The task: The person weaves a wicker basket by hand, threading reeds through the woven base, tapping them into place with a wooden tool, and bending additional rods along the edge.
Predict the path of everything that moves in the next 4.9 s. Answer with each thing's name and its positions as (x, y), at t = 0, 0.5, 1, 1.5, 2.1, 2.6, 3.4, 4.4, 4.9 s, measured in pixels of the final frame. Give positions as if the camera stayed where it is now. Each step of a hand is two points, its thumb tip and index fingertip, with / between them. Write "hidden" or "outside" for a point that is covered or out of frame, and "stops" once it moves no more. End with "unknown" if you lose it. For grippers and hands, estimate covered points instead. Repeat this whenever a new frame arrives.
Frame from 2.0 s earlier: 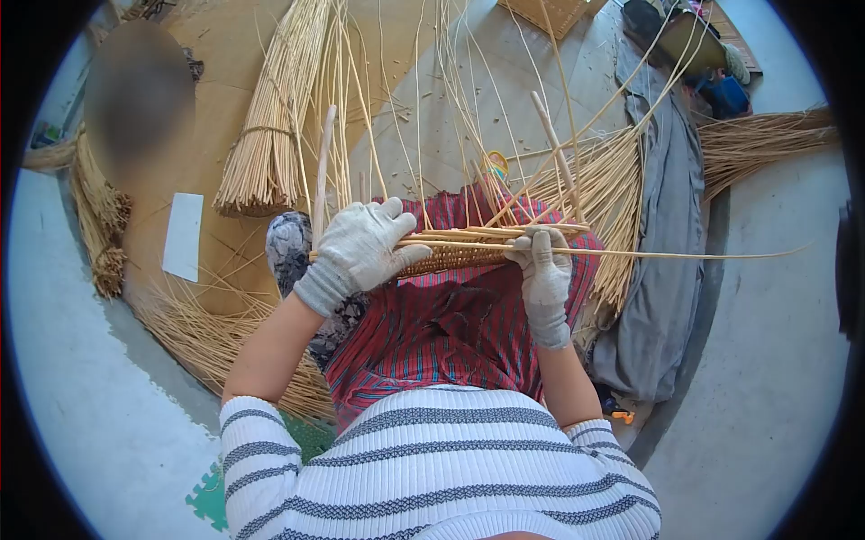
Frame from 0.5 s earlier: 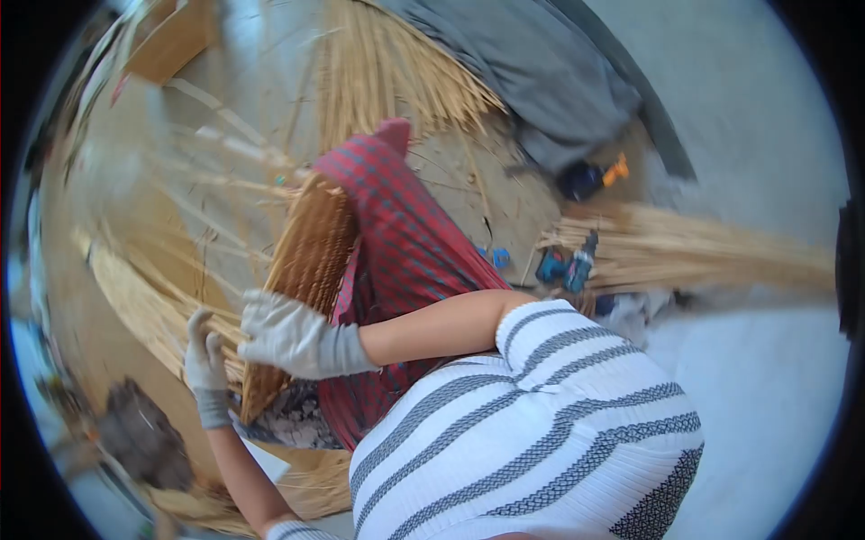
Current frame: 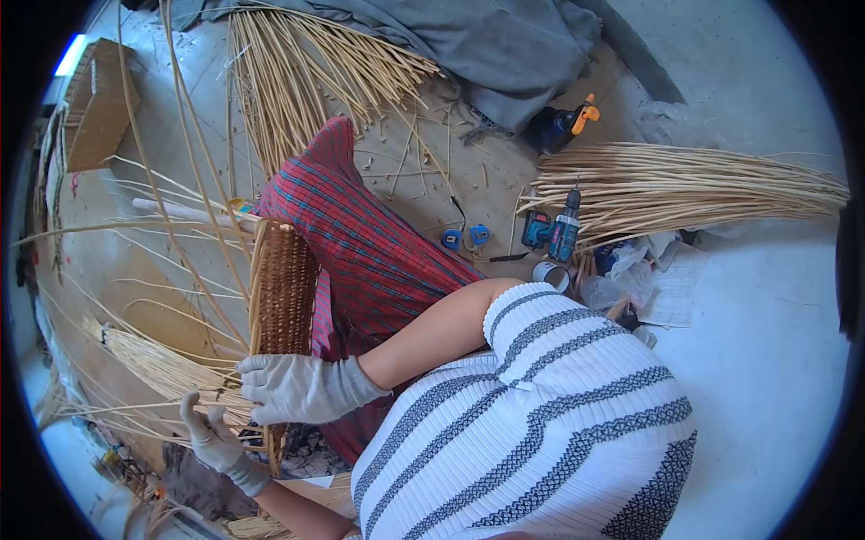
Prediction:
woven wicker basket: (281, 308) (259, 362) (272, 347) (269, 358) (267, 377) (265, 381) (263, 382) (261, 388) (263, 411)
wooden-handled metal awl: hidden hidden hidden hidden (258, 419) (254, 405) (258, 386) hidden hidden
left hand: (209, 403)/(191, 395) (202, 410)/(196, 399) (204, 402)/(193, 388) (211, 386)/(200, 382) (203, 392)/(192, 386) (197, 398)/(186, 392) stops
right hand: (273, 418)/(260, 413) (485, 235)/(491, 228) (443, 274)/(446, 261) (304, 316)/(266, 314) (281, 410)/(257, 415) (262, 406)/(245, 404) (265, 384)/(246, 386) (410, 357)/(398, 358) (251, 415)/(240, 413)

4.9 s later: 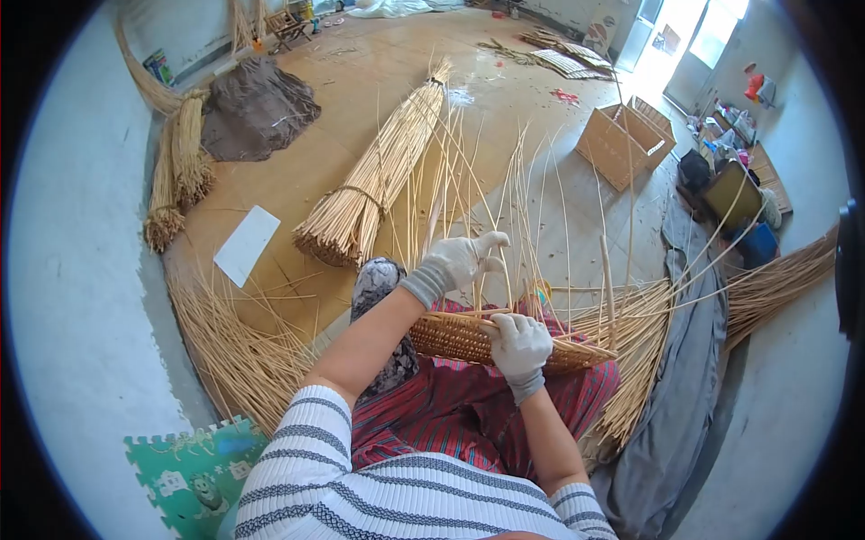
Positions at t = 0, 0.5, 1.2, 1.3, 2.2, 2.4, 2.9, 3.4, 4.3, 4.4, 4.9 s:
woven wicker basket: (484, 339) (491, 339) (495, 342) (500, 343) (492, 344) (494, 345) (505, 350) stops
wooden-handled metal awl: hidden hidden hidden hidden hidden hidden (528, 483) (540, 447) (488, 349) (507, 333) (708, 428)
left hand: (503, 265)/(500, 240) (505, 265)/(508, 238) (503, 280)/(508, 255) (503, 280)/(511, 259) (505, 301)/(495, 281) stops
right hand: (485, 326)/(497, 320) (504, 351)/(512, 336) (501, 333)/(496, 320) (500, 335)/(495, 327) (501, 328)/(501, 326) (497, 331)/(495, 325) (527, 471)/(529, 448) (542, 459)/(553, 448) (552, 387)/(559, 390) (522, 383)/(529, 374) (638, 396)/(638, 380)

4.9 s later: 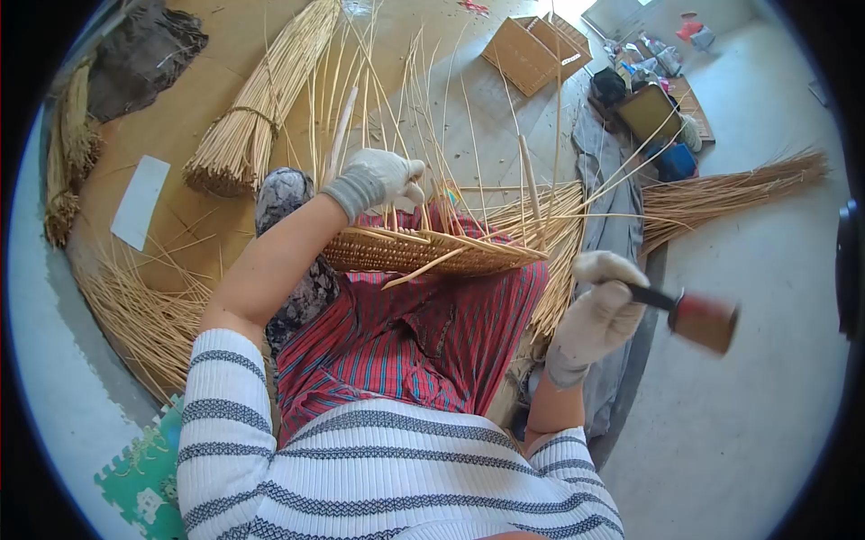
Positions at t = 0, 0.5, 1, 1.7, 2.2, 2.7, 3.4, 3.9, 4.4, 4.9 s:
woven wicker basket: (426, 252) (423, 253) (416, 241) (412, 239) (408, 241) (414, 241) (421, 252) (430, 254) (425, 255) (415, 251)
wooden-handled metal awl: (687, 316) (428, 321) (416, 274) (428, 263) (404, 271) (429, 267) (440, 268) (389, 256) (629, 313) (459, 210)
left hand: (417, 198)/(407, 178) (417, 210)/(406, 187) (378, 237)/(425, 207) (404, 223)/(420, 215) (408, 214)/(426, 195) (436, 194)/(415, 183) (428, 175)/(401, 165) (423, 171)/(399, 160) (427, 167)/(405, 157) (412, 170)/(389, 163)
right hand: (605, 283)/(601, 266) (429, 284)/(413, 268) (416, 248)/(406, 226) (416, 234)/(419, 220) (406, 240)/(403, 227) (419, 233)/(417, 205) (429, 281)/(440, 273) (424, 291)/(425, 288) (521, 286)/(512, 283) (450, 238)/(439, 249)

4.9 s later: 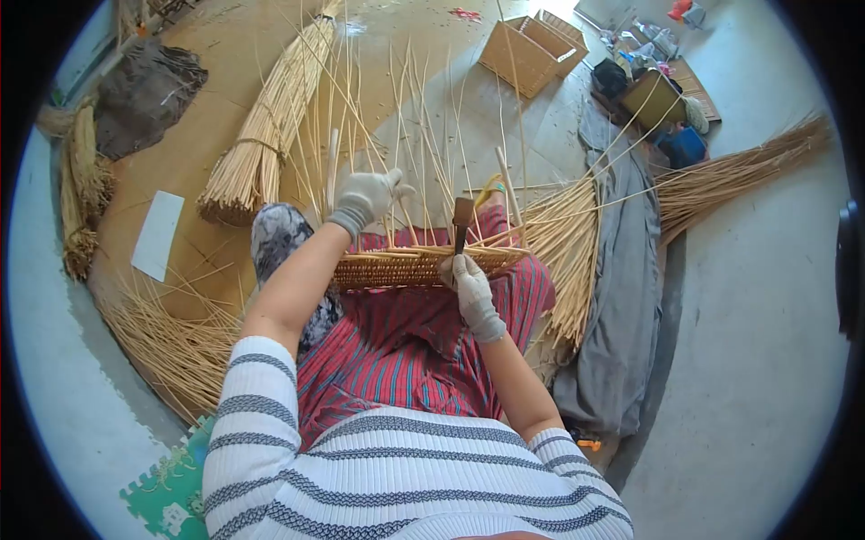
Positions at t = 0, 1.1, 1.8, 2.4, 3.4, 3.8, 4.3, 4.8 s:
wooden-handled metal awl: (462, 223) (405, 215) (404, 215) (408, 253) (470, 210) (618, 229) (503, 247) (406, 264)
left hand: (411, 189)/(389, 183) (381, 204)/(376, 186) (381, 199)/(374, 186) (384, 203)/(373, 188) (430, 196)/(425, 193) (398, 176)/(388, 177) stops
right hand: (456, 252)/(445, 264) (418, 257)/(418, 256) (417, 247)/(419, 243) (432, 273)/(437, 277) (506, 230)/(504, 233) (567, 236)/(561, 229) (494, 284)/(494, 284) (435, 279)/(439, 284)

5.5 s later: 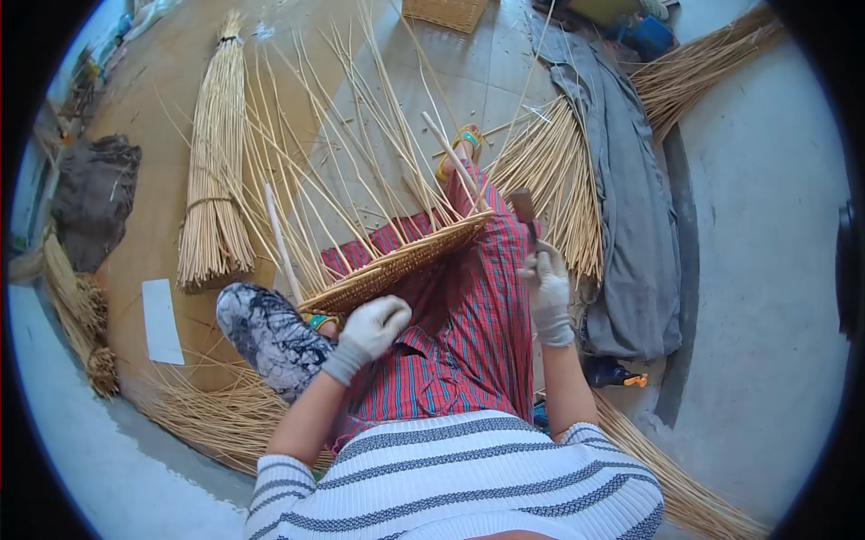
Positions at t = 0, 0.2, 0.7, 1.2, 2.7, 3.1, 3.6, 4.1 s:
woven wicker basket: (395, 266) (395, 266) (386, 267) (377, 166) (408, 284) (404, 274) (415, 280) (405, 272)
wooden-handled metal awl: (524, 216) (540, 259) hidden hidden hidden (536, 379) stops
left hand: (406, 315)/(405, 311) (413, 337)/(406, 332) (366, 335)/(347, 327) (247, 284)/(245, 284) (341, 353)/(348, 323) (334, 334)/(341, 310) stops
right hand: (539, 256)/(535, 245) (548, 286)/(548, 279) (417, 244)/(415, 219) (516, 75)/(528, 27) (449, 343)/(445, 336) (444, 335)/(440, 326) (449, 343)/(445, 328) (444, 325)/(443, 320)

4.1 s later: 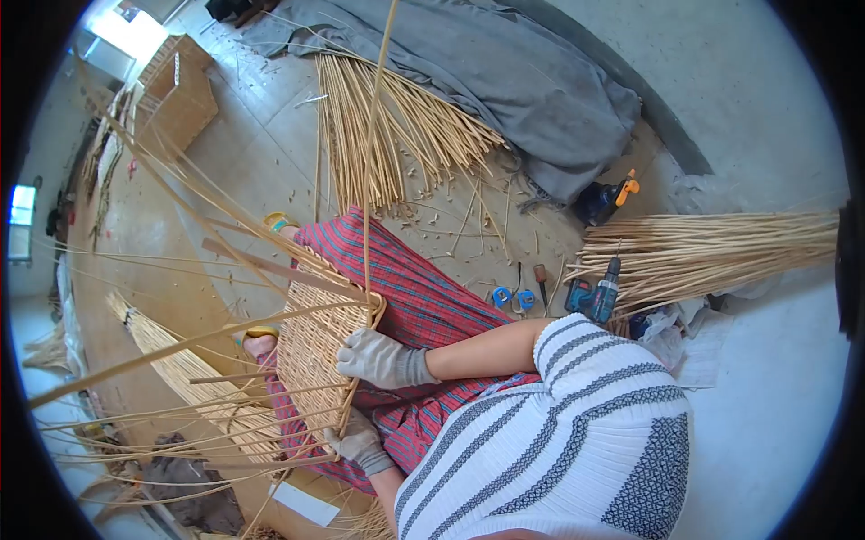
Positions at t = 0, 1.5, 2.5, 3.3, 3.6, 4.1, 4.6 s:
small bunch of willow rods: hidden hidden (420, 178) (415, 338) (475, 304) (449, 295) (452, 311)
left hand: (324, 427)/(319, 406) (308, 436)/(322, 409) (357, 412)/(381, 413) (287, 502)/(298, 481) (332, 435)/(342, 435) (355, 389)/(361, 375) (351, 379)/(364, 368)
right hand: (353, 372)/(349, 369) (442, 174)/(447, 168) (426, 194)/(424, 213) (450, 278)/(412, 283) (515, 291)/(483, 296) (519, 309)/(528, 303) (487, 341)/(491, 339)

